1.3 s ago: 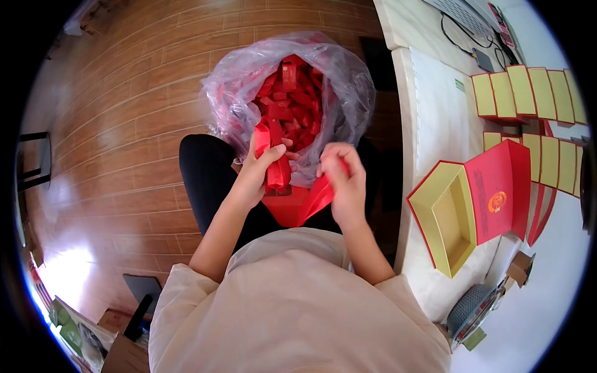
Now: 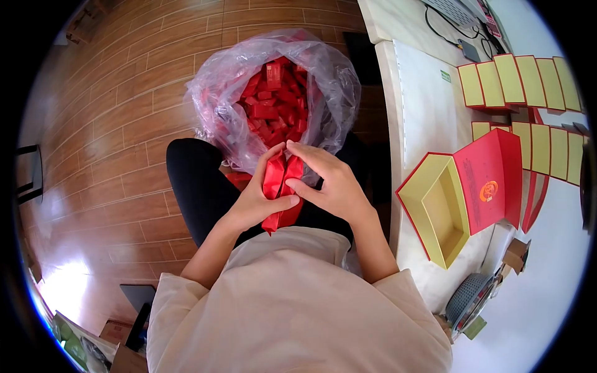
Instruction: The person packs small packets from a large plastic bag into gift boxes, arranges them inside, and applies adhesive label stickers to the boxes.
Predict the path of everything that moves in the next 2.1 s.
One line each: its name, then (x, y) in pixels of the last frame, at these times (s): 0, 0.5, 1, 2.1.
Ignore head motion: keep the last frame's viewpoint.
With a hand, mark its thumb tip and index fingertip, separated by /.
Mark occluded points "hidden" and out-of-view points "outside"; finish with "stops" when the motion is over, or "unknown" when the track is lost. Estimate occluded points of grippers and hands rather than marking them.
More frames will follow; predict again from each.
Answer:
stack of red packets: (273, 183) (253, 192) (236, 181) (225, 160)
red packet with gold lettering: (293, 181) (280, 183) (265, 153) (256, 172)
left hand: (298, 199)/(284, 144) (272, 196)/(283, 171) (228, 171)/(247, 152) (236, 158)/(233, 137)
right hand: (292, 183)/(292, 145) (299, 182)/(289, 169) (302, 162)/(303, 156) (299, 178)/(298, 179)

